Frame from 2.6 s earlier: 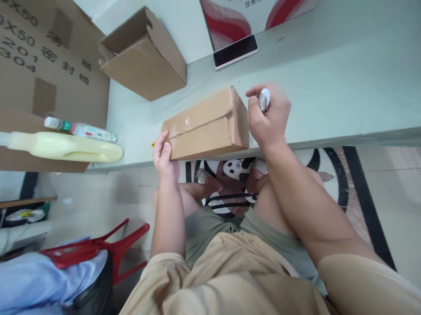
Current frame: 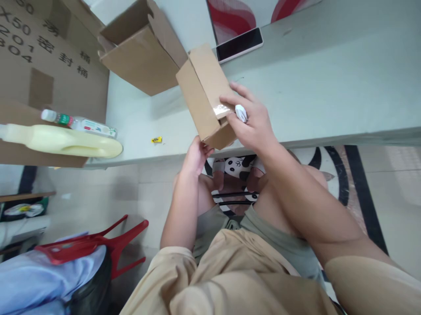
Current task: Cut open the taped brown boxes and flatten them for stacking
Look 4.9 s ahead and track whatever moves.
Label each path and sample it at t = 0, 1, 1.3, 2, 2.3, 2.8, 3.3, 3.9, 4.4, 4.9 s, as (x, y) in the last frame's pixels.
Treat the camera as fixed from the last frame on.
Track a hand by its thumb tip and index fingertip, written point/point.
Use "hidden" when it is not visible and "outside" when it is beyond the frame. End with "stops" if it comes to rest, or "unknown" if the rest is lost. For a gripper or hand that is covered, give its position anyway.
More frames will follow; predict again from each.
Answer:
small brown cardboard box: (208, 96) (205, 94) (205, 93) (210, 93) (212, 96) (209, 98) (210, 100) (210, 100) (199, 110) (190, 125)
white utility knife: (241, 113) (241, 112) (241, 112) (252, 109) (254, 111) (313, 173) (238, 155) (234, 153) (281, 146) (261, 117)
left hand: (201, 130)/(209, 131) (220, 137)/(220, 120) (220, 136)/(219, 120) (224, 132)/(225, 118) (224, 133)/(226, 118) (220, 142)/(222, 124) (222, 145)/(225, 129) (222, 144)/(217, 132) (206, 149)/(194, 142) (190, 159)/(182, 149)
right hand: (224, 114)/(217, 100) (225, 114)/(221, 104) (226, 114)/(221, 104) (236, 106)/(232, 101) (237, 107)/(233, 100) (355, 153)/(304, 158) (240, 154)/(236, 139) (233, 152)/(230, 140) (269, 150)/(271, 135) (239, 145)/(241, 129)

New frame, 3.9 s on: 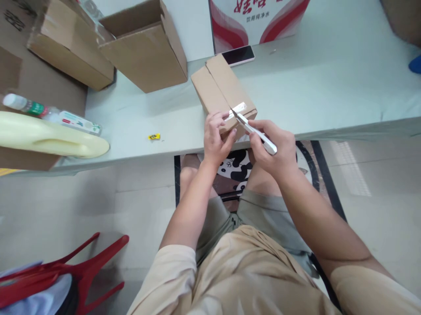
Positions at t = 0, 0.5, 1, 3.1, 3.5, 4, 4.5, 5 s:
small brown cardboard box: (222, 94) (211, 103) (196, 120) (219, 184) (227, 178) (250, 152) outside outside
white utility knife: (255, 133) (285, 130) (261, 116) stops
left hand: (235, 132)/(230, 122) (218, 138)/(209, 131) (200, 150)/(187, 143) unknown
right hand: (250, 135)/(245, 126) (273, 137)/(274, 124) (242, 138)/(242, 125) (249, 175)/(250, 162) (283, 163)/(267, 167) (299, 167)/(299, 179) (380, 38)/(396, 44) (274, 113)/(273, 109)

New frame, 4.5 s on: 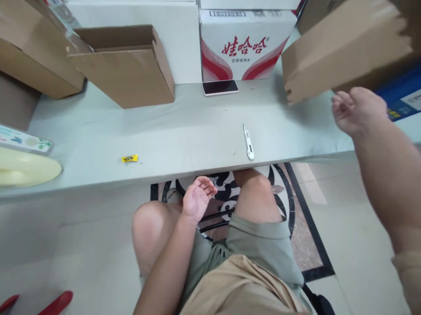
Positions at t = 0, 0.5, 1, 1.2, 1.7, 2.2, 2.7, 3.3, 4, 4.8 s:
small brown cardboard box: (345, 48) (290, 51) (290, 51) (290, 51) (290, 51) (290, 51) (290, 51) hidden hidden hidden
small brown cardboard box: (126, 67) (126, 67) (126, 67) (126, 67) (126, 67) (132, 71) (195, 146) (200, 138) (210, 136) (210, 142)
left hand: (198, 183)/(206, 182) (196, 185)/(205, 186) (184, 195)/(195, 194) (166, 205)/(180, 205) (137, 213)/(152, 212) (159, 199)/(169, 198) (149, 203)/(144, 192) (161, 167)/(166, 168) (173, 153)/(176, 148) (181, 151)/(182, 143)
right hand: (335, 97)/(344, 102) (259, 141)/(258, 137) (262, 144)/(259, 141) (261, 146)/(259, 144) (239, 132)/(237, 129) (148, 78)/(145, 72) (225, 150)/(216, 153) (257, 130)/(246, 135) (262, 121)/(237, 124) (248, 124)/(235, 130)

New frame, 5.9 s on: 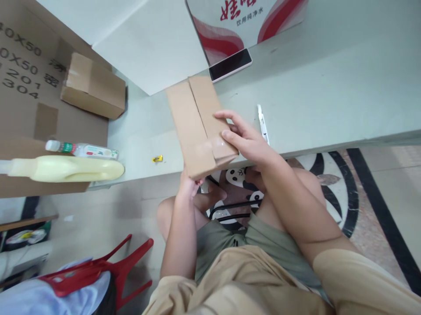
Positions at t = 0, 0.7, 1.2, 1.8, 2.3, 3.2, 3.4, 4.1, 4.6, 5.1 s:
white utility knife: (262, 124) (262, 124) (241, 123) (236, 116) (269, 95) (259, 150) (249, 168) (249, 167) (254, 160) (289, 127)
left hand: (195, 154)/(201, 156) (211, 169)/(210, 156) (210, 167)/(206, 158) (212, 165)/(208, 157) (219, 169)/(214, 152) (233, 158)/(222, 143) (235, 157)/(223, 144) (235, 160)/(223, 145) (231, 160)/(223, 144) (221, 168)/(211, 159)

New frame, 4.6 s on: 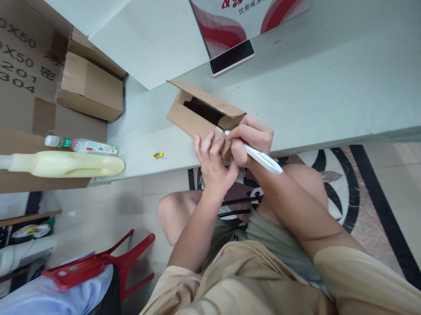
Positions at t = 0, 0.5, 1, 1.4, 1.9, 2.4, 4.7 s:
white utility knife: (257, 155) (294, 120) (283, 110) (259, 117) (236, 125) (235, 122) (251, 118)
small brown cardboard box: (204, 114) (200, 128) (190, 128) (191, 130) (188, 133) (193, 124) (211, 174)
left hand: (233, 156)/(225, 139) (222, 164)/(212, 154) (199, 166)/(175, 159) (191, 164)/(181, 157) (172, 173)/(166, 159) (177, 161)/(169, 157) (170, 169)/(180, 172)
right hand: (236, 138)/(230, 146) (310, 101)/(268, 100) (265, 97)/(258, 102) (241, 122)/(236, 120) (229, 143)/(217, 129) (226, 135)/(231, 130) (227, 124)/(234, 137)

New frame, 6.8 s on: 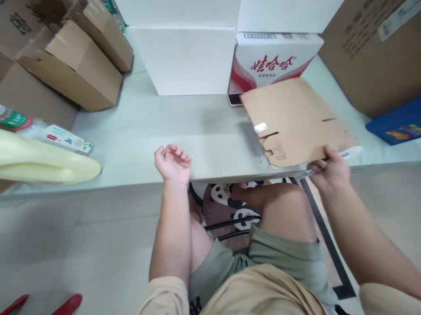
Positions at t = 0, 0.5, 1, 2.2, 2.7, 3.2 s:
white utility knife: (335, 160) (376, 98) hidden hidden hidden hidden
small brown cardboard box: (297, 123) (351, 54) (306, 80) stops
small brown cardboard box: (76, 70) (76, 70) (76, 70) hidden hidden (228, 144)
left hand: (163, 145)/(173, 150) (171, 141)/(180, 146) (161, 144)/(168, 153) (124, 153)/(127, 170) (132, 152)/(131, 168) (151, 141)/(158, 129)
right hand: (318, 143)/(327, 150) (360, 97)/(365, 94) unknown

